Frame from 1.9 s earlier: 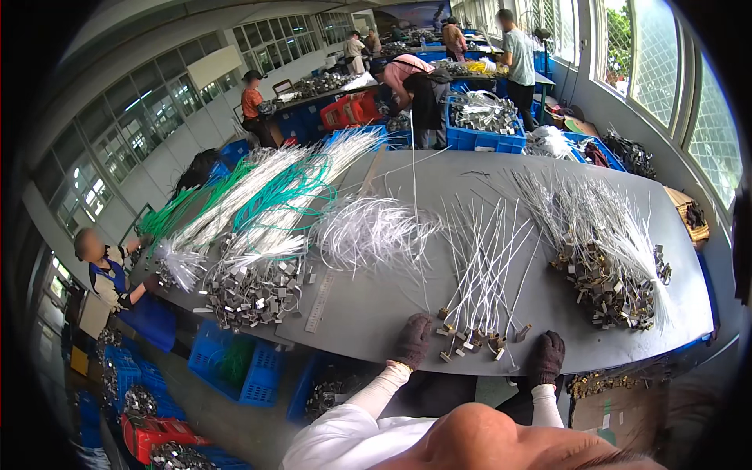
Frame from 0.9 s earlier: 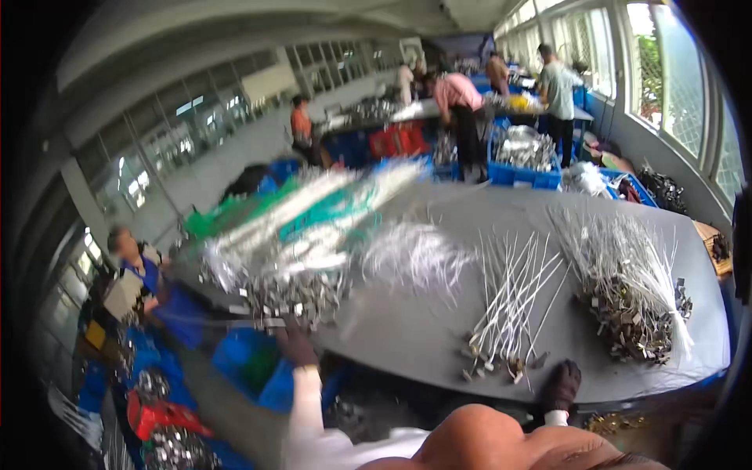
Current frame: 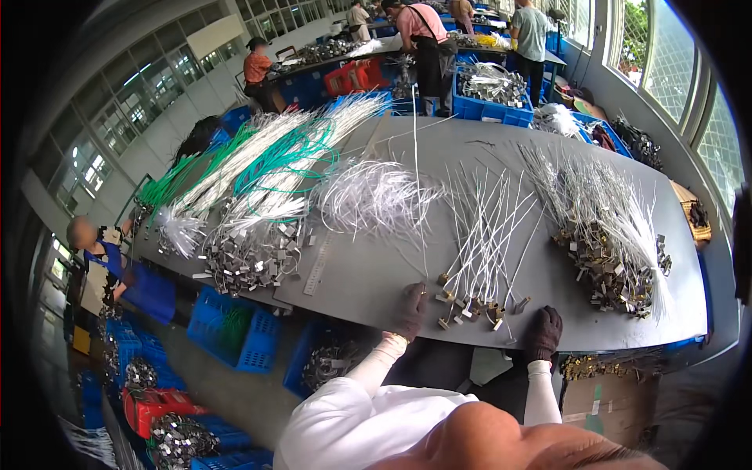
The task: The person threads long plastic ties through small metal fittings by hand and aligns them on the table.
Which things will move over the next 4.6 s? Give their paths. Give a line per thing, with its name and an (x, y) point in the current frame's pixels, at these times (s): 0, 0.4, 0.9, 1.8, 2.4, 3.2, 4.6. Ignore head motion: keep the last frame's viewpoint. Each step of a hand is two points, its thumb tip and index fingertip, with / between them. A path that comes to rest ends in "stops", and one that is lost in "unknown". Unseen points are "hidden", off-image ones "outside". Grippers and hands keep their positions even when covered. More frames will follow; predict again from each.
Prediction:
long white plastic tie: (418, 184) (443, 186) (455, 194) hidden hidden hidden hidden
long white plastic tie: hidden hidden hidden hidden hidden (500, 320) (565, 298)
left hand: (424, 294)/(422, 291) (426, 298)/(423, 292) (427, 299)/(425, 293) (426, 261)/(422, 255) (429, 248)/(431, 256) (500, 341)/(509, 328) (556, 313)/(554, 306)
right hand: (537, 322)/(541, 309) (537, 324)/(540, 314) (538, 324)/(540, 313) (536, 324)/(540, 312) (534, 330)/(541, 317) (504, 349)/(502, 338) (566, 362)/(556, 360)

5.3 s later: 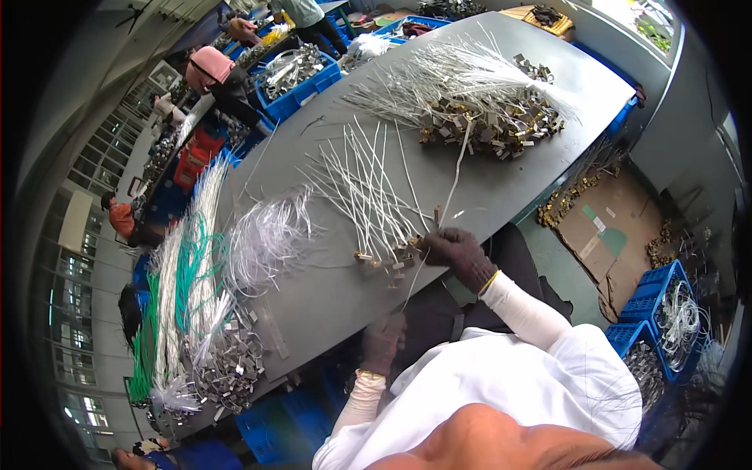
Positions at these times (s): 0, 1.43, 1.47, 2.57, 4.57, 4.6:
long white plastic tie: (444, 214) (438, 218) (434, 216) (451, 125) (410, 167) (402, 165)
left hand: (402, 316)/(403, 326) (402, 318)/(409, 317) (405, 315)/(413, 313) (434, 296)/(425, 271) (427, 287)/(412, 260) (427, 284)/(412, 259)
right hand: (430, 239)/(425, 243) (452, 155)/(446, 160) (448, 157)/(443, 162) (405, 295)/(394, 288) (405, 272)/(399, 263) (402, 267)/(396, 259)

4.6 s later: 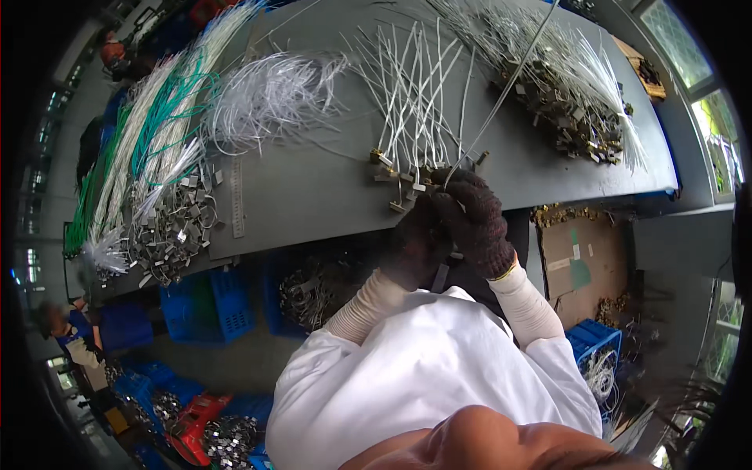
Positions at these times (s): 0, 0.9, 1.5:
left hand: (454, 224)/(455, 191) (344, 170)/(343, 167) (491, 196)/(482, 184)
right hand: (443, 193)/(442, 181) (476, 210)/(473, 201) (485, 214)/(482, 190)

